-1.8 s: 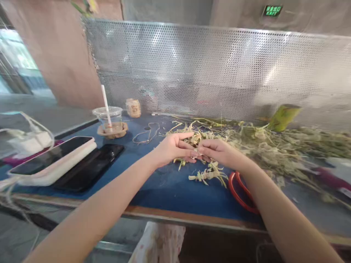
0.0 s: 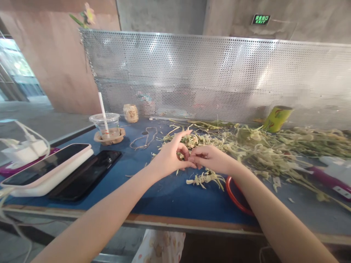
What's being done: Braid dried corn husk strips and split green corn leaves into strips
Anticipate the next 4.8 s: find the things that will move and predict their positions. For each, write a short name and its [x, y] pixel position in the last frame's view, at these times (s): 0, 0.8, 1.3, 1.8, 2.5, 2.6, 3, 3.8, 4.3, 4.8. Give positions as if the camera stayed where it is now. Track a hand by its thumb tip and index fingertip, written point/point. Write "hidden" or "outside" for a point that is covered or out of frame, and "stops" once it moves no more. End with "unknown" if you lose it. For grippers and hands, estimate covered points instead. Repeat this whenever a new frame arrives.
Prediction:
red and yellow handled scissors: [236, 194] [236, 194] [236, 194] [236, 194] [250, 191] [250, 191] [264, 186] [233, 202] [230, 201] [244, 184]
small knotted corn husk strip: [189, 157] [189, 150] [188, 149] [190, 147] [188, 147] [187, 144] [185, 143] [192, 148] stops
left hand: [196, 166]/[192, 132] [193, 153]/[180, 127] [189, 152]/[178, 127] [189, 150]/[174, 132] [189, 146]/[168, 127] [186, 144]/[164, 129] [184, 143]/[160, 130] [191, 148]/[161, 120] [193, 151]/[162, 117] [192, 149]/[163, 120]
right hand: [191, 159]/[195, 167] [192, 151]/[196, 159] [190, 149]/[196, 159] [192, 143]/[197, 153] [248, 186]/[246, 178] [251, 187]/[250, 176] [261, 189]/[259, 177] [215, 201]/[234, 185] [212, 198]/[231, 186] [233, 178]/[250, 175]

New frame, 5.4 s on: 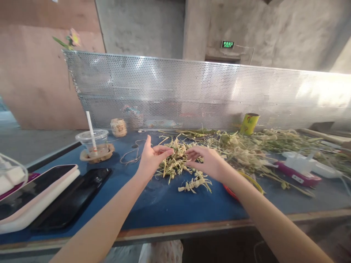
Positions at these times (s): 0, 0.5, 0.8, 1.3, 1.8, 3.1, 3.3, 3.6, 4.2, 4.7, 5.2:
small knotted corn husk strip: [172, 151] [177, 153] [178, 155] [169, 159] [169, 159] [170, 162] [170, 161] [173, 156] [172, 165] stops
left hand: [173, 151]/[147, 134] [176, 154]/[154, 132] [178, 152]/[159, 133] [155, 142]/[147, 130] [165, 154]/[154, 136] [167, 158]/[155, 140] [166, 157]/[152, 141] [169, 159]/[157, 148] [168, 164]/[155, 139] [172, 172]/[162, 143] [174, 172]/[163, 143]
right hand: [186, 163]/[185, 156] [176, 156]/[176, 155] [178, 156]/[178, 158] [187, 148]/[187, 152] [188, 147]/[188, 151] [175, 160]/[176, 161] [172, 163]/[174, 164] [176, 155]/[177, 157] [174, 163]/[174, 166] stops

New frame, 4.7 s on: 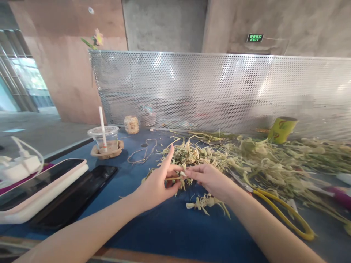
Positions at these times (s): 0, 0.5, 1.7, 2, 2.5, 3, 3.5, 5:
small knotted corn husk strip: [180, 175] [180, 175] [180, 179] [182, 178] [181, 171] [181, 173] [175, 176] [171, 176]
left hand: [180, 183]/[171, 146] [182, 184]/[172, 146] [187, 183]/[166, 144] [187, 180]/[163, 144] [179, 167]/[162, 150] [180, 171]/[163, 144] [178, 170]/[166, 146] [174, 164]/[150, 142]
right hand: [183, 171]/[182, 177] [182, 172]/[183, 178] [180, 178]/[185, 184] [182, 178]/[182, 182] [177, 177]/[181, 167] [175, 178]/[178, 175] [174, 179]/[177, 179] [173, 173]/[174, 168]

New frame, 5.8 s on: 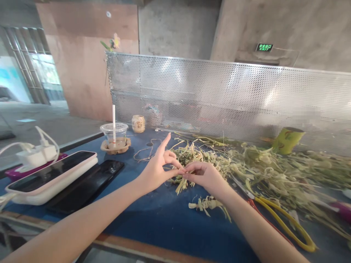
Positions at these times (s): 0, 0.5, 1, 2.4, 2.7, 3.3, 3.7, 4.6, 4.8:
small knotted corn husk strip: [183, 178] [183, 183] [161, 141] [164, 159] [171, 157] [174, 161] [174, 161] [165, 161] [168, 159]
left hand: [183, 169]/[169, 134] [184, 175]/[185, 143] [154, 139]/[140, 110] [164, 156]/[160, 137] [166, 159]/[171, 151] [167, 163]/[178, 155] [168, 160]/[166, 135] [168, 159]/[154, 136] [166, 158]/[156, 132]
right hand: [183, 176]/[183, 176] [182, 179]/[183, 180] [186, 164]/[184, 158] [175, 163]/[172, 163] [176, 160]/[177, 165] [177, 161]/[177, 163] [178, 159]/[177, 162] [174, 162]/[173, 166] [175, 162]/[173, 166]

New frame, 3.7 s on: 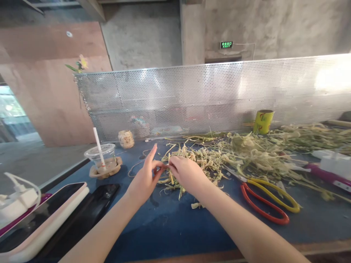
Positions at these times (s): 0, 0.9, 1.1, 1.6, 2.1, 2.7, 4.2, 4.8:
small knotted corn husk strip: [168, 168] [159, 171] [162, 168] [166, 168] [161, 171] [165, 168] [165, 167] [169, 171]
left hand: [162, 169]/[155, 146] [162, 168]/[144, 149] [160, 167]/[145, 145] [162, 168]/[149, 145] [159, 164]/[146, 147] [160, 167]/[147, 146] [163, 166]/[149, 146] [167, 172]/[156, 148]
right hand: [171, 165]/[172, 169] [168, 169]/[168, 173] [169, 169]/[168, 173] [170, 165]/[172, 166] [164, 175]/[167, 164] [169, 165]/[170, 167] [169, 165]/[168, 168] [171, 167]/[167, 161]

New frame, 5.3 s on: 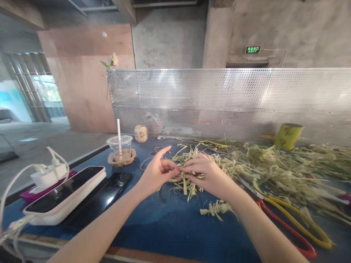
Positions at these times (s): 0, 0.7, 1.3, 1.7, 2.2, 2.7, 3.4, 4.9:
small knotted corn husk strip: [183, 177] [184, 177] [184, 184] [185, 182] [185, 178] [184, 177] [184, 178] [182, 176]
left hand: [180, 170]/[171, 147] [181, 174]/[172, 148] [183, 179]/[177, 151] [183, 176]/[174, 148] [183, 173]/[173, 151] [182, 172]/[173, 151] [184, 175]/[175, 152] [184, 176]/[177, 155]
right hand: [186, 174]/[179, 174] [188, 171]/[180, 162] [188, 177]/[181, 162] [189, 173]/[182, 162] [186, 170]/[182, 165] [186, 173]/[178, 158] [186, 172]/[181, 173] [189, 174]/[190, 180]

